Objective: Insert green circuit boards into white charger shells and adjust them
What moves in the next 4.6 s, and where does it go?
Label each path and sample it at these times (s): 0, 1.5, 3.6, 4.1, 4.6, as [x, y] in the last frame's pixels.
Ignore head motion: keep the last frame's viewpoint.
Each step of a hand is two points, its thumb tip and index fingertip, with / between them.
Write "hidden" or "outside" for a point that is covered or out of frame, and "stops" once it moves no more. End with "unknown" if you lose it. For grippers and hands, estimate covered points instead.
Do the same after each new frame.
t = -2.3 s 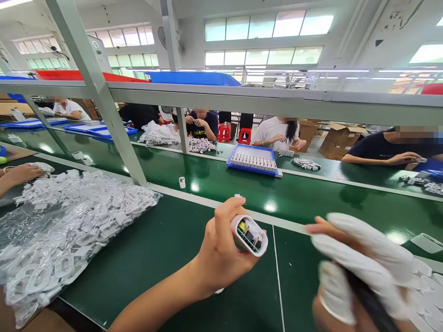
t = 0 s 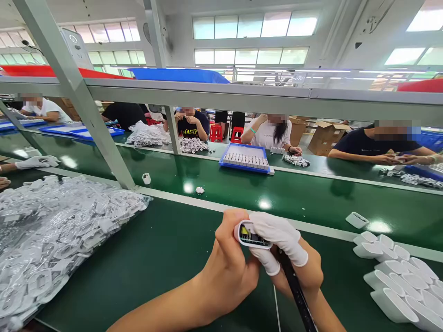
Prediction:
white charger shell with circuit board: [253, 235] [89, 173] [251, 264] [247, 258] [246, 263]
black tweezers: [296, 289] hidden hidden hidden [294, 279]
green circuit board: [200, 190] [180, 188] [200, 248] stops
left hand: [250, 241]/[250, 216] [119, 168]/[112, 161] [252, 269]/[265, 237] [243, 271]/[265, 244] [235, 292]/[256, 268]
right hand: [257, 242]/[256, 226] [179, 189]/[183, 184] unknown

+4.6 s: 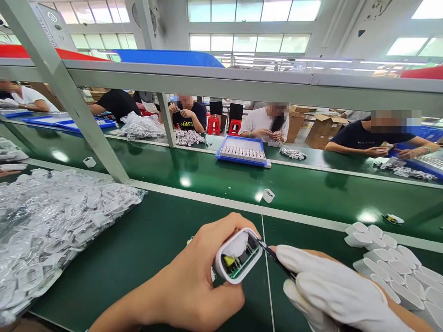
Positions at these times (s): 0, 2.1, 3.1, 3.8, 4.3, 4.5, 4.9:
white charger shell with circuit board: [239, 255] [249, 247] [248, 242] [253, 243] [244, 221] [243, 224] [241, 228]
black tweezers: [287, 270] hidden hidden [289, 286] [272, 251] [272, 261] [290, 276]
left hand: [228, 284]/[249, 260] [234, 276]/[251, 252] [235, 263]/[240, 247] [238, 261]/[261, 246] [235, 242]/[247, 233] [232, 243]/[247, 236] [231, 251]/[249, 241]
right hand: [283, 268]/[272, 254] [253, 247]/[245, 223] [253, 246]/[244, 228] [247, 244]/[243, 229] [242, 230]/[236, 218] [243, 231]/[229, 226] [240, 242]/[251, 220]

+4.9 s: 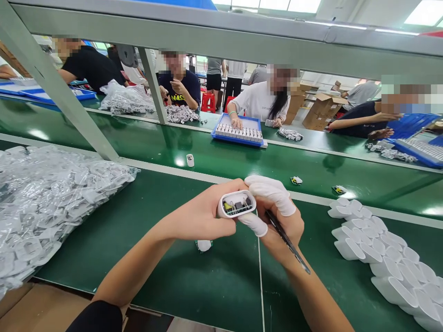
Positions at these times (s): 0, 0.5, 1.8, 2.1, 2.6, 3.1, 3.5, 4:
white charger shell with circuit board: [237, 204] [252, 185] [209, 156] [148, 148] stops
black tweezers: [287, 240] [265, 206] [272, 254] stops
white charger shell: hidden hidden [301, 227] [223, 230] [213, 224] [214, 224] [215, 213] [235, 218]
green circuit board: [296, 181] [296, 181] [296, 181] [296, 181] [258, 179] [245, 206] [245, 198] [277, 240]
left hand: [229, 222]/[247, 212] [234, 190]/[234, 182] [226, 182]/[222, 169] [220, 243]/[228, 230] [211, 234]/[216, 218] [216, 237]/[218, 218] [218, 229]/[219, 208] [244, 229]/[248, 194]
right hand: [238, 213]/[250, 192] [256, 211]/[255, 200] [312, 238]/[310, 246] [235, 212]/[234, 214] [258, 180]/[257, 182] [242, 206]/[246, 210] [242, 193]/[242, 193] [300, 272]/[301, 234]

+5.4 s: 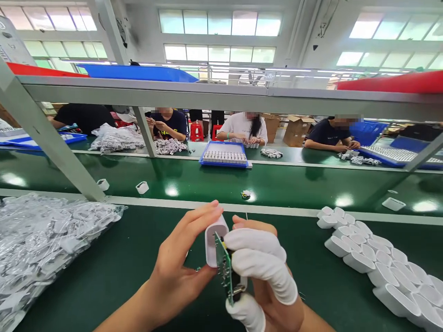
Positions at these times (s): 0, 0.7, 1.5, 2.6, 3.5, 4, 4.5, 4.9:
white charger shell: [216, 243] [214, 245] [220, 233] [216, 239] [219, 228] [221, 242] [222, 251] [216, 251]
green circuit board: [226, 267] [219, 253] [216, 233] [212, 241] [216, 230] [219, 247] [218, 254] [211, 253]
left hand: [219, 249]/[223, 214] [215, 248]/[226, 215] [224, 234]/[224, 211] [216, 245]/[206, 219] [214, 234]/[210, 216] [220, 246]/[207, 227] [220, 245]/[210, 236] [220, 240]/[198, 234]
right hand: [231, 304]/[230, 266] [217, 279]/[216, 255] [212, 247]/[214, 204] [216, 249]/[215, 228] [219, 236]/[218, 220] [218, 253]/[216, 237] [220, 256]/[213, 247] [212, 263]/[213, 240]

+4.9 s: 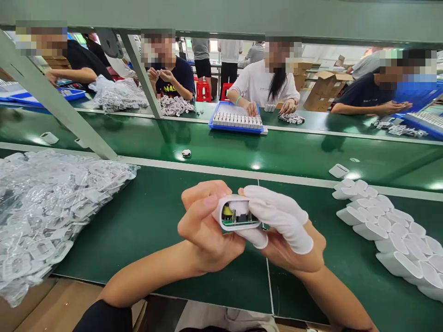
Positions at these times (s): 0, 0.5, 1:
white charger shell: [239, 213] [243, 205] [255, 218]
green circuit board: [239, 216] [246, 208] [258, 219]
left hand: [243, 202]/[222, 194] [244, 203]/[248, 182] [238, 212]/[266, 203]
right hand: [231, 223]/[238, 202] [263, 199]/[256, 200] [262, 198]/[253, 204]

